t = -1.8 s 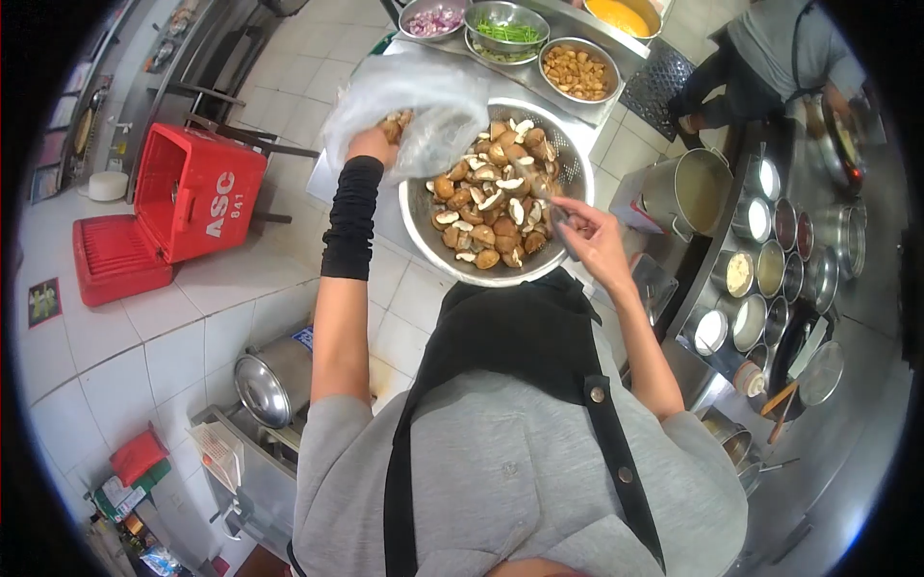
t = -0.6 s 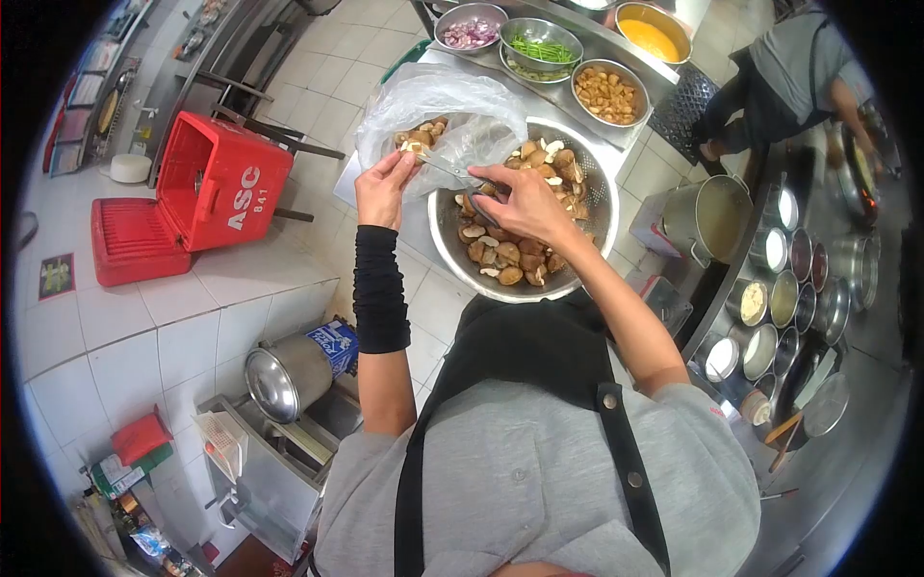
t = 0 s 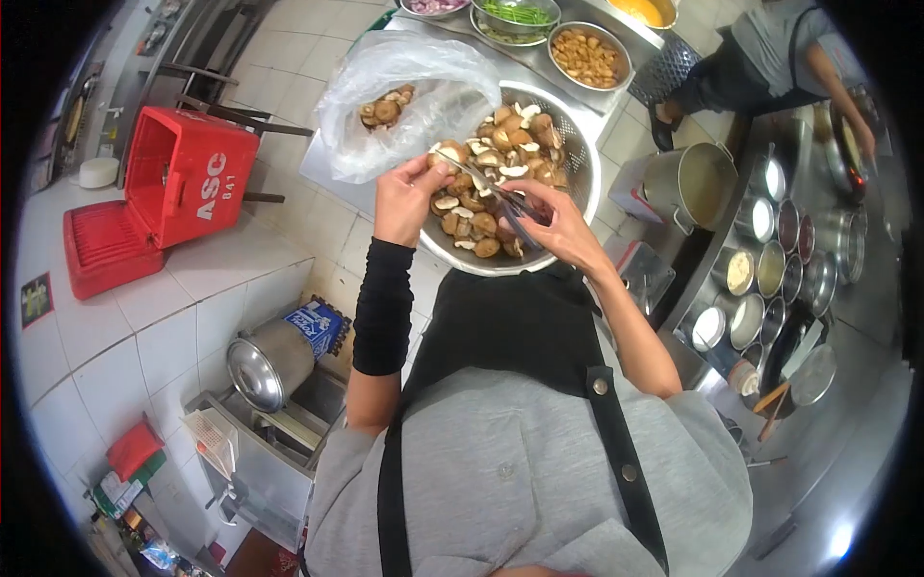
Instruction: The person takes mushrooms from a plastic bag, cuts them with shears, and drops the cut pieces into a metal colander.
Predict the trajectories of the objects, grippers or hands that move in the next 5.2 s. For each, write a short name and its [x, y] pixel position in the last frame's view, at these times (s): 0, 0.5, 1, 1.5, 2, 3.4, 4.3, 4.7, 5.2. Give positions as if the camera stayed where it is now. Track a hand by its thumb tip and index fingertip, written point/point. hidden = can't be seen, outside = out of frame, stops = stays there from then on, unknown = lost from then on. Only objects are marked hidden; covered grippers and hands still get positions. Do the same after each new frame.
kitchen shears with dark handles: [494, 189] [549, 228] [589, 200] [540, 177] [457, 149] [497, 193] [524, 185] [466, 61] [405, 24]
translucent plastic bag of mushrooms: [404, 101] [404, 101] [404, 101] [404, 101] [404, 101] [404, 101] [379, 83] [390, 75] [382, 82]
brown mushroom: [449, 154] [500, 202] hidden hidden hidden hidden hidden hidden hidden
brown mushroom: hidden hidden hidden hidden [380, 123] [458, 153] hidden hidden hidden
left hand: [446, 166]/[445, 156] [497, 217]/[507, 194] [421, 134]/[430, 117] [405, 106]/[385, 103] [376, 122]/[368, 103] [453, 165]/[459, 155] [345, 77]/[349, 57] [339, 109]/[320, 112] [339, 123]/[329, 110]
right hand: [507, 223]/[507, 193] [561, 244]/[553, 222] [591, 214]/[592, 192] [552, 209]/[551, 181] [475, 180]/[473, 146] [514, 222]/[509, 193] [545, 214]/[545, 188] [449, 102]/[495, 59] [421, 53]/[427, 21]

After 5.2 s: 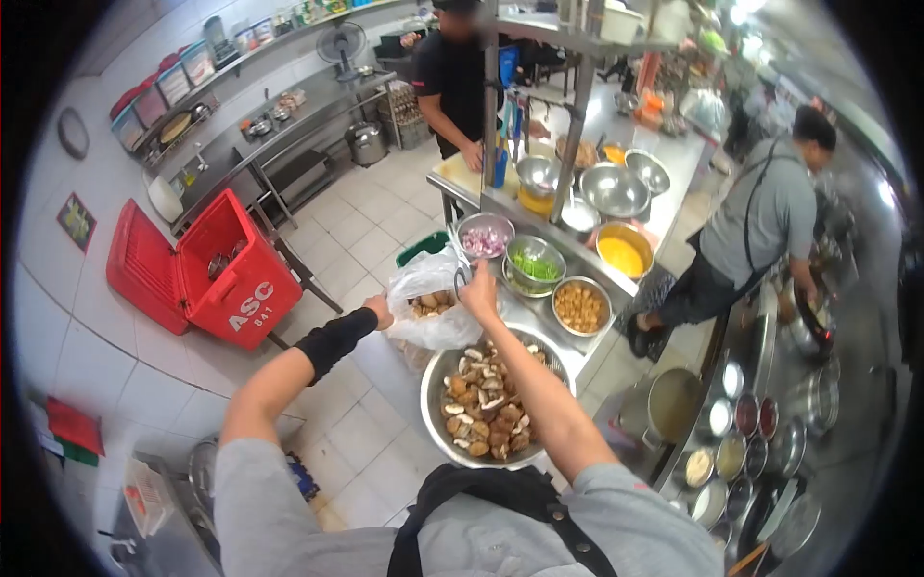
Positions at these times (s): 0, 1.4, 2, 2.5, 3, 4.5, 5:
kitchen shears with dark handles: [461, 263] [531, 310] [487, 334] [448, 353] [453, 356] [518, 429] [544, 407]
brown mushroom: hidden hidden hidden [417, 329] [414, 338] [488, 400] hidden
left hand: [390, 320]/[384, 305] [441, 331]/[443, 329] [413, 318]/[415, 308] [412, 334]/[413, 327] [409, 336]/[406, 330] [486, 404]/[494, 400] [422, 327]/[422, 320]
right hand: [466, 289]/[475, 264] [533, 336]/[545, 316] [472, 368]/[476, 359] [456, 376]/[463, 357] [461, 368]/[465, 354] [524, 442]/[522, 430] [547, 419]/[546, 404]

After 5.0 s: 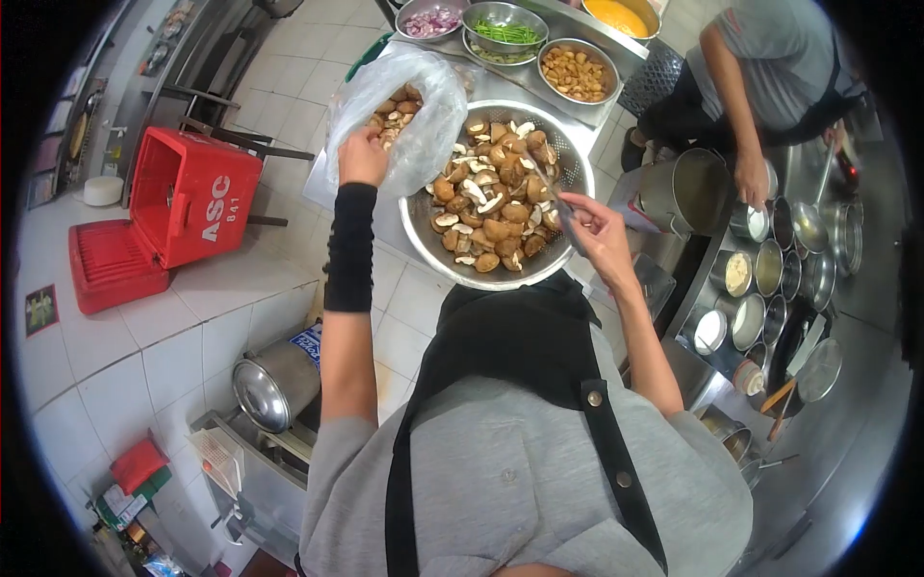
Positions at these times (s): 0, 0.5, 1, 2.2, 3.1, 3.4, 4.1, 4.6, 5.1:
kitchen shears with dark handles: [557, 203] [431, 167] [419, 168] [486, 206] [578, 212] [503, 194] [451, 162] [433, 151] [453, 165]
brown mushroom: hidden [372, 137] [369, 146] [445, 174] hidden hidden hidden hidden hidden
left hand: [376, 139]/[376, 131] [362, 140]/[365, 134] [366, 151]/[370, 149] [442, 190]/[449, 181] [401, 155]/[409, 143] [376, 151]/[368, 144] [380, 144]/[376, 131] [382, 141]/[378, 131] [383, 139]/[384, 127]
right hand: [563, 220]/[558, 199] [447, 191]/[445, 165] [434, 188]/[432, 164] [497, 231]/[496, 207] [578, 225]/[576, 205] [521, 222]/[517, 193] [471, 192]/[466, 159] [455, 175]/[443, 147] [473, 188]/[468, 164]

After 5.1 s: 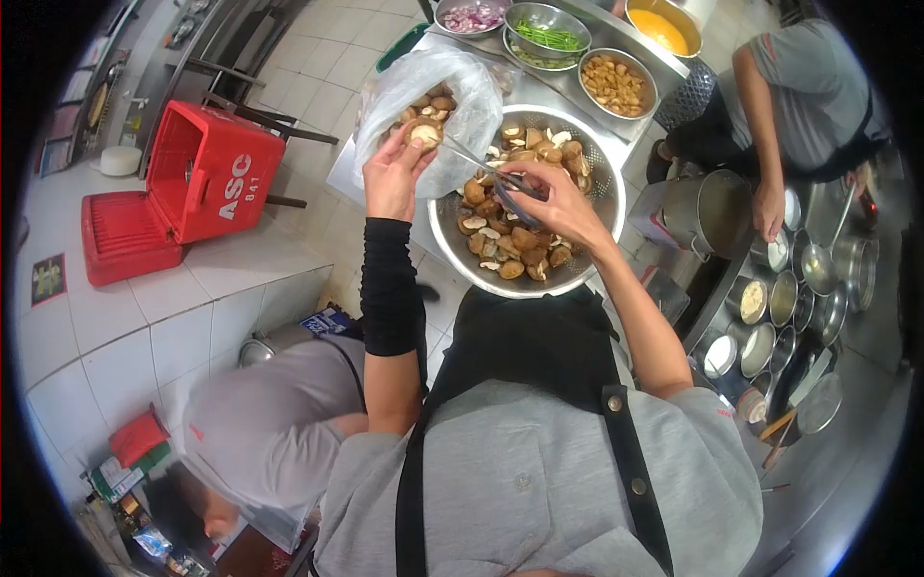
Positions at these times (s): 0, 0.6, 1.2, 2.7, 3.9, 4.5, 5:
kitchen shears with dark handles: [491, 172] [543, 225] [610, 217] [460, 166] [604, 224] [500, 177] [476, 163]
brown mushroom: [423, 136] [500, 192] hidden hidden hidden hidden hidden
left hand: [419, 138]/[421, 125] [491, 189]/[500, 180] [421, 131]/[419, 119] [392, 149]/[391, 142] [468, 180]/[475, 165] [430, 127]/[404, 105] [402, 136]/[397, 125]
right hand: [509, 198]/[505, 172] [553, 241]/[545, 220] [615, 231]/[612, 208] [474, 186]/[472, 162] [608, 243]/[605, 216] [515, 207]/[516, 177] [492, 194]/[492, 162]

